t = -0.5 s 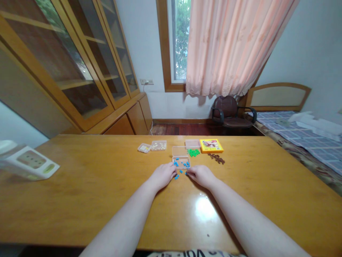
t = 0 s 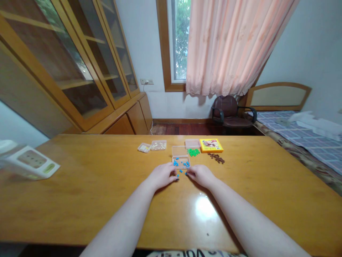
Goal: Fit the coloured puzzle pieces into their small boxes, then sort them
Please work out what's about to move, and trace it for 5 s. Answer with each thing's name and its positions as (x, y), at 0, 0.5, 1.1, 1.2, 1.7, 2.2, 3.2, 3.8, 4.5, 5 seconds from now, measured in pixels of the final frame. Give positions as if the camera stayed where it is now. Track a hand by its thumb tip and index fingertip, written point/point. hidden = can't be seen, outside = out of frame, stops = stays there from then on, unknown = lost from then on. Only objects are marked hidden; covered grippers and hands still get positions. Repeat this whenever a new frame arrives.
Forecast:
clear plastic box for blue pieces: (181, 160) (181, 160) (181, 160) (181, 160) (181, 160) (181, 160) (180, 161) (181, 165) (181, 160) (176, 147)
left hand: (176, 177)/(176, 174) (175, 177)/(175, 177) (175, 165)/(176, 162) (176, 167)/(177, 166) (177, 175)/(178, 175) (175, 175)/(175, 175) (178, 170)/(170, 148) (177, 172)/(179, 159) (181, 174)/(182, 161) (175, 155)/(175, 145)
right hand: (188, 174)/(187, 175) (188, 175)/(185, 175) (188, 173)/(186, 174) (188, 171)/(187, 170) (186, 173)/(182, 169) (185, 176)/(184, 174) (190, 165)/(188, 163) (187, 171)/(184, 166) (186, 171)/(182, 164) (179, 154)/(177, 148)

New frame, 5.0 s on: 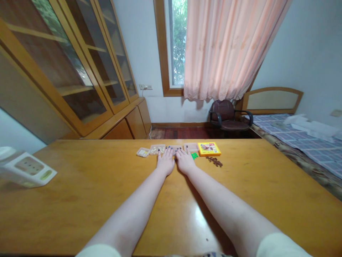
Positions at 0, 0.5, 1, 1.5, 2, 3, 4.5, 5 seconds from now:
clear plastic box for green pieces: (191, 147) (190, 147) (189, 153) (190, 162) (192, 162) (184, 165) (181, 163) (180, 162)
pile of green puzzle pieces: (194, 156) (190, 157) (186, 159) (191, 171) (193, 171) (188, 180) stops
left hand: (174, 159)/(174, 149) (173, 155)/(169, 145) (174, 156)/(170, 145) (176, 158)/(178, 149) (185, 173)/(184, 160) (185, 189)/(185, 175) (183, 167)/(178, 155) (183, 167)/(178, 155)
right hand: (178, 158)/(175, 152) (181, 154)/(187, 144) (189, 159)/(189, 152) (198, 164)/(196, 158) (196, 174)/(197, 160) (189, 194)/(190, 174) (186, 170)/(184, 159) (186, 167)/(184, 161)

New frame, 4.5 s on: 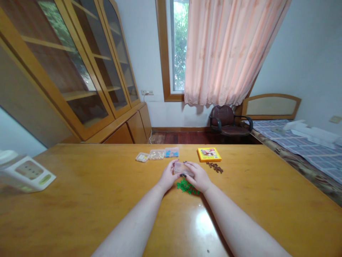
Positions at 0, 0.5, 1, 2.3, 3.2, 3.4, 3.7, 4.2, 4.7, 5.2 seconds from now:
clear plastic box for green pieces: (182, 168) (181, 168) (180, 169) (180, 169) (187, 168) (189, 170) (192, 172) (183, 168) stops
left hand: (183, 173)/(179, 160) (183, 173)/(179, 161) (181, 172)/(177, 160) (181, 170)/(177, 159) (182, 175)/(178, 157) (184, 179)/(183, 161) (184, 182)/(185, 164) (180, 172)/(177, 159) (179, 171)/(178, 162) (205, 212)/(204, 190)
right hand: (186, 176)/(184, 165) (187, 173)/(184, 167) (187, 173)/(184, 170) (186, 171)/(186, 170) (199, 159)/(195, 162) (201, 158)/(197, 162) (200, 158)/(196, 160) (200, 158)/(197, 156) (195, 162)/(192, 161) (199, 159)/(196, 160)

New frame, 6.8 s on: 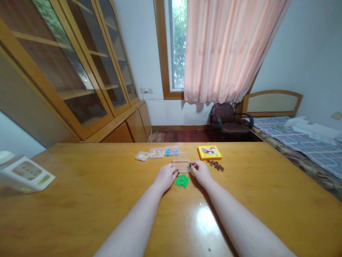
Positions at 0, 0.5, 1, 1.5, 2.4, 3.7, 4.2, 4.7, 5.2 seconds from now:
left hand: (177, 172)/(179, 172) (176, 172)/(177, 173) (176, 172)/(179, 163) (177, 171)/(178, 162) (175, 173)/(175, 173) (175, 176)/(175, 178) (176, 172)/(175, 173) (175, 171)/(176, 171) (177, 177)/(178, 177)
right hand: (191, 166)/(189, 165) (190, 168)/(187, 159) (187, 170)/(189, 159) (187, 169)/(188, 160) (188, 176)/(185, 176) (188, 172)/(187, 173) (189, 168)/(187, 166) (188, 178)/(182, 176) (187, 177)/(184, 177)

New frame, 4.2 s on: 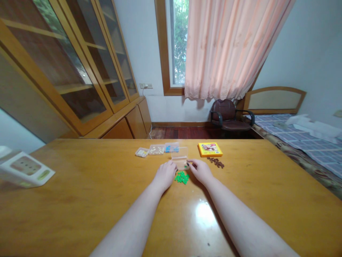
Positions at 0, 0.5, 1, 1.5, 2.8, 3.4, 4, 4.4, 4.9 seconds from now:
left hand: (176, 169)/(175, 170) (175, 167)/(176, 167) (177, 173)/(178, 174) (176, 172)/(176, 173) (173, 175)/(171, 175) (175, 173)/(174, 174) (175, 164)/(176, 163) (178, 173)/(181, 173) (177, 174)/(178, 175)
right hand: (189, 165)/(187, 163) (188, 175)/(182, 173) (187, 174)/(184, 174) (186, 173)/(186, 174) (187, 172)/(189, 175) (187, 169)/(187, 170) (187, 168)/(186, 170) (187, 174)/(184, 174) (187, 173)/(185, 173)

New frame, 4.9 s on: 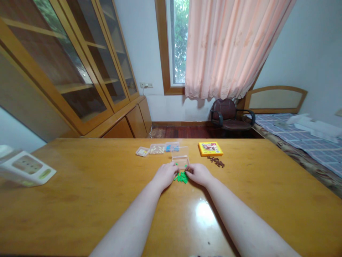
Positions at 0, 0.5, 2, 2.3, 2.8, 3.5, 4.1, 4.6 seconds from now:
left hand: (177, 173)/(178, 174) (178, 172)/(177, 173) (176, 175)/(174, 175) (173, 180)/(173, 180) (174, 166)/(175, 164) (179, 182)/(178, 183) (179, 179)/(179, 179) (179, 170)/(181, 168)

